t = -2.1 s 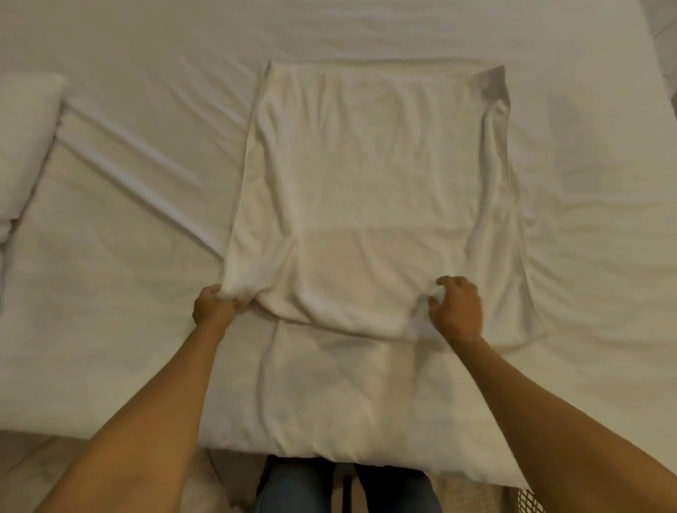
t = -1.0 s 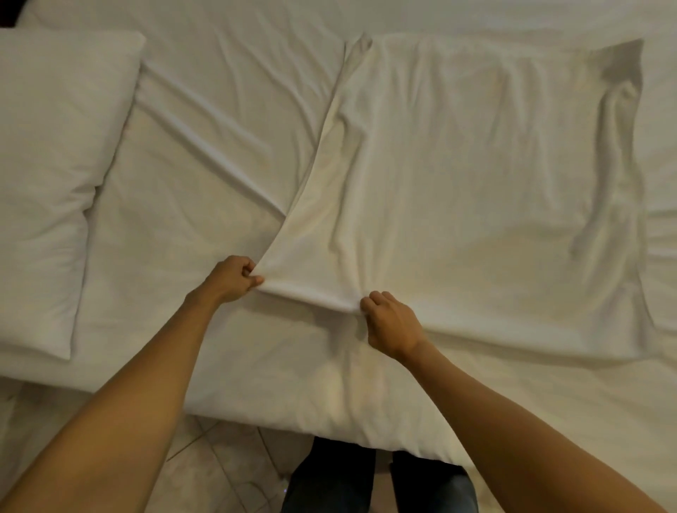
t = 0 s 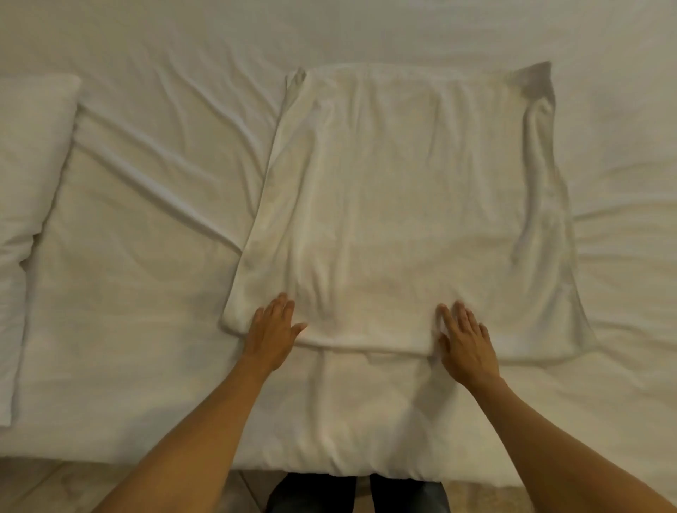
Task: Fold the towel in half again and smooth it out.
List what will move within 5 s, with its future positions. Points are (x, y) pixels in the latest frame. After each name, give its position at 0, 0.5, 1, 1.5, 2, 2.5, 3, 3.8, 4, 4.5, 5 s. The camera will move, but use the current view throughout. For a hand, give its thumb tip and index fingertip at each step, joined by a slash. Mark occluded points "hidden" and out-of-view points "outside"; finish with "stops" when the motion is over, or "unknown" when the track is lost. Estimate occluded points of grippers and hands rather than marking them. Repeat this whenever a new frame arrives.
white towel: (413, 212) (413, 212) (413, 212) (402, 195) (405, 197) (403, 220) (407, 255) (402, 275) stops
left hand: (303, 321)/(289, 299) (348, 178)/(335, 149) (338, 100)/(331, 66) (328, 95)/(317, 70) (329, 90)/(327, 69) (283, 92)/(284, 94) (270, 231)/(290, 202) (259, 341)/(282, 303) (300, 334)/(297, 301) (311, 332)/(296, 298) (348, 297)/(337, 264)
right hand: (441, 332)/(444, 304) (480, 181)/(493, 156) (488, 103)/(500, 71) (496, 98)/(506, 79) (523, 97)/(518, 90) (565, 145)/(555, 147) (573, 275)/(559, 247) (551, 379)/(541, 337) (532, 357)/(530, 323) (512, 342)/(527, 312) (531, 333)/(552, 309)

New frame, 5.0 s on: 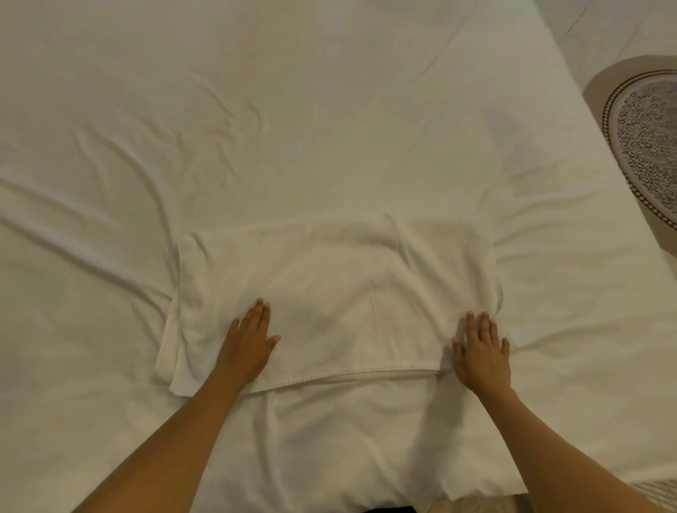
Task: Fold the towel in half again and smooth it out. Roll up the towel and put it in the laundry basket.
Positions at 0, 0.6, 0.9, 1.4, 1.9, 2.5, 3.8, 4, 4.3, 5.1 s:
white towel: (338, 301) (338, 301) (366, 318) (377, 320) (363, 312) (295, 309) (251, 306) (250, 305) (238, 309) (257, 312)
left hand: (278, 331)/(265, 300) (451, 258)/(464, 225) (449, 266)/(493, 231) (456, 247)/(471, 232) (443, 222)/(444, 225) (297, 220)/(329, 213) (198, 286)/(207, 253) (198, 285)/(208, 251) (200, 252)/(197, 217) (215, 269)/(211, 234)
right hand: (457, 338)/(473, 312) (468, 325)/(503, 321) (470, 325)/(509, 322) (467, 325)/(489, 326) (441, 350)/(457, 323) (292, 372)/(314, 333) (196, 363)/(219, 335) (200, 365)/(221, 338) (258, 298)/(271, 276) (287, 250)/(296, 219)

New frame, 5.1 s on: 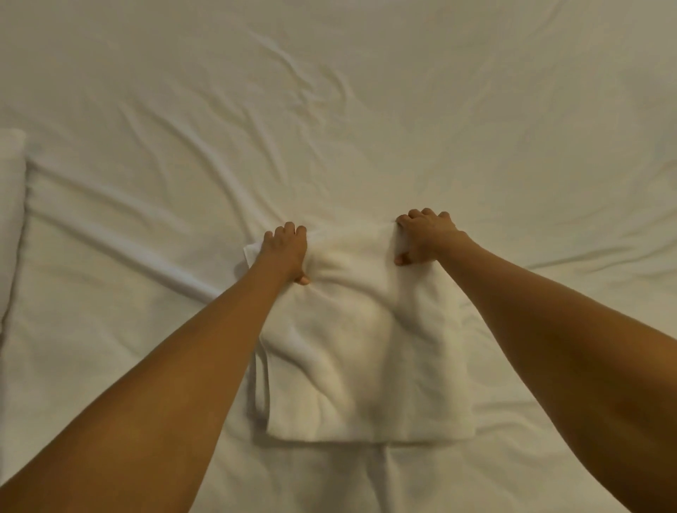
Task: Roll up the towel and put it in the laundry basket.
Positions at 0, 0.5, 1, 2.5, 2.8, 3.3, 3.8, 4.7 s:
white towel: (360, 333) (367, 351) (390, 417) hidden hidden outside outside outside
left hand: (307, 281)/(298, 237) (317, 293)/(306, 251) (315, 394)/(315, 331) unknown
right hand: (396, 259)/(400, 219) (422, 273)/(431, 249) (486, 361)/(467, 340) unknown

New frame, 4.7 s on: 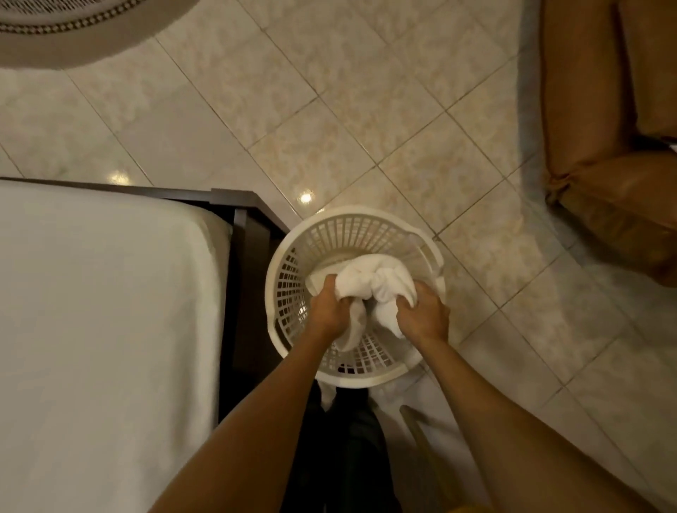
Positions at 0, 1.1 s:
white towel: (368, 291) (349, 305)
left hand: (354, 290)/(344, 280) (345, 343)/(335, 308)
right hand: (401, 296)/(405, 283) (379, 333)/(377, 294)

